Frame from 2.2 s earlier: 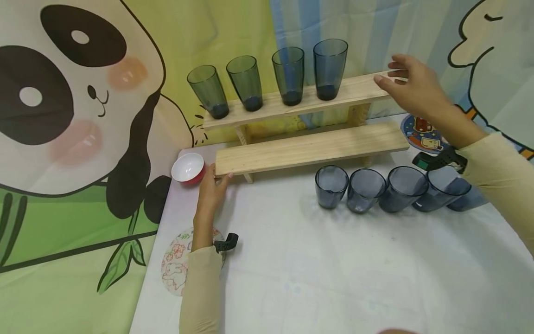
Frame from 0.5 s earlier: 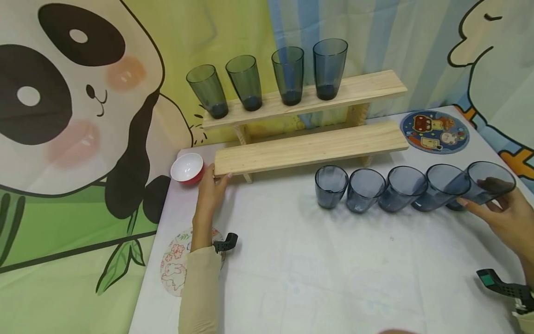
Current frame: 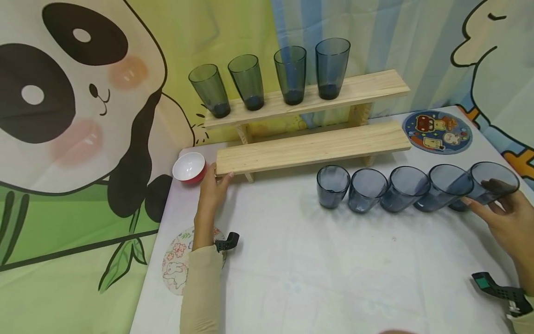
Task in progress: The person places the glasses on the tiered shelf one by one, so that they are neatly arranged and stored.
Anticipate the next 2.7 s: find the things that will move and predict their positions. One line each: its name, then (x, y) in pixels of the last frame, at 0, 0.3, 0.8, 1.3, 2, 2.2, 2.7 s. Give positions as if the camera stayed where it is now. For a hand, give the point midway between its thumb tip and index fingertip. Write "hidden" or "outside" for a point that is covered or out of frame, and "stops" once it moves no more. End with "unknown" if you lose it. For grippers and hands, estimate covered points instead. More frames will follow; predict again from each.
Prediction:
blue-gray translucent glass: (485, 186) (489, 183) (500, 158) (488, 111) (414, 60) (401, 57) hidden
right hand: (478, 188) (484, 185) (500, 155) (485, 108) (409, 65) (397, 62) unknown

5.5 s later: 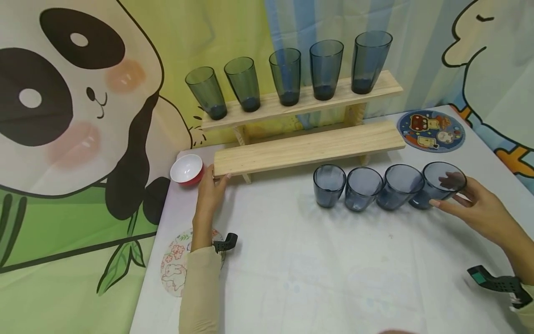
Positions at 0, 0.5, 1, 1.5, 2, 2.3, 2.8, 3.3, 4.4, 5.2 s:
blue-gray translucent glass: (436, 186) (437, 185) (441, 179) (454, 163) (454, 142) (437, 125) (392, 113) (336, 113) (250, 130) (223, 138)
right hand: (438, 188) (437, 187) (440, 181) (451, 164) (451, 138) (435, 124) (389, 113) (332, 110) (246, 125) (221, 136)

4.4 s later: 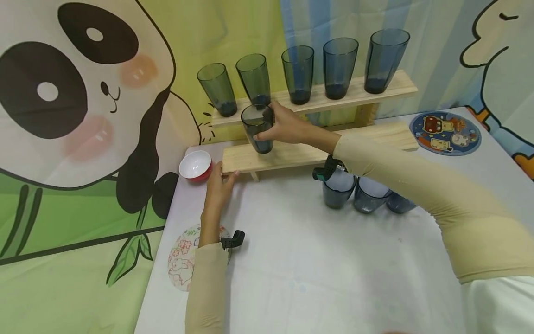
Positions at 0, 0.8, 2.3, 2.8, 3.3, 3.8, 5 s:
blue-gray translucent glass: (259, 128) (233, 136) (225, 140) stops
right hand: (256, 123) (231, 133) (221, 136) (221, 138) (221, 136) (265, 112) (421, 175)

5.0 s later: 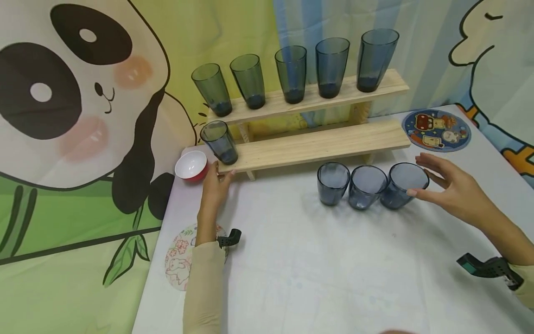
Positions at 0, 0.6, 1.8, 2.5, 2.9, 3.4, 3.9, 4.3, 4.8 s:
blue-gray translucent glass: (404, 186) (404, 186) (411, 134) (344, 111) (308, 115) (278, 122) (260, 133) (256, 133) (252, 134)
right hand: (413, 171) (401, 188) (406, 137) (338, 110) (305, 113) (274, 118) (257, 132) (252, 129) (247, 129)

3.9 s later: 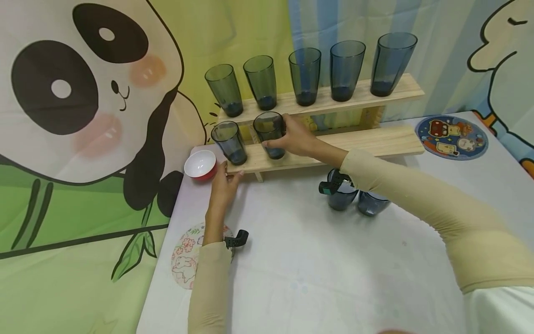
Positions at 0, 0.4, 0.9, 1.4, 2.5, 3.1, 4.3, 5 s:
blue-gray translucent glass: (373, 202) (373, 202) (373, 202) (373, 202) (373, 202) (373, 202) (381, 196) (396, 163)
right hand: (268, 133) (263, 130) (258, 130) (258, 134) (300, 126) (381, 145) (375, 197) (391, 165)

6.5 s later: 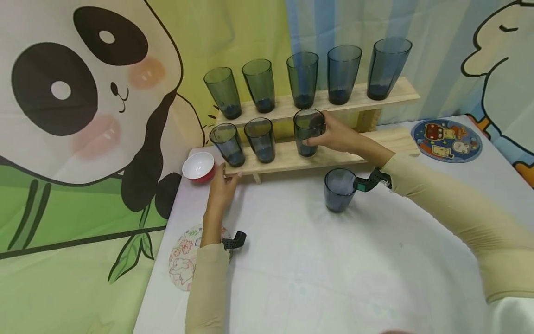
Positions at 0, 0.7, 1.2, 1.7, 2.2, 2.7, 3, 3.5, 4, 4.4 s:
blue-gray translucent glass: (309, 132) (297, 135) stops
blue-gray translucent glass: (340, 189) (340, 189) (340, 189) (340, 189) (340, 189) (340, 189) (340, 189) (340, 189) (341, 188) (349, 167)
right hand: (307, 130) (295, 134) (294, 134) (308, 133) (348, 161) (345, 193) (339, 191) (337, 191) (339, 190) (346, 169)

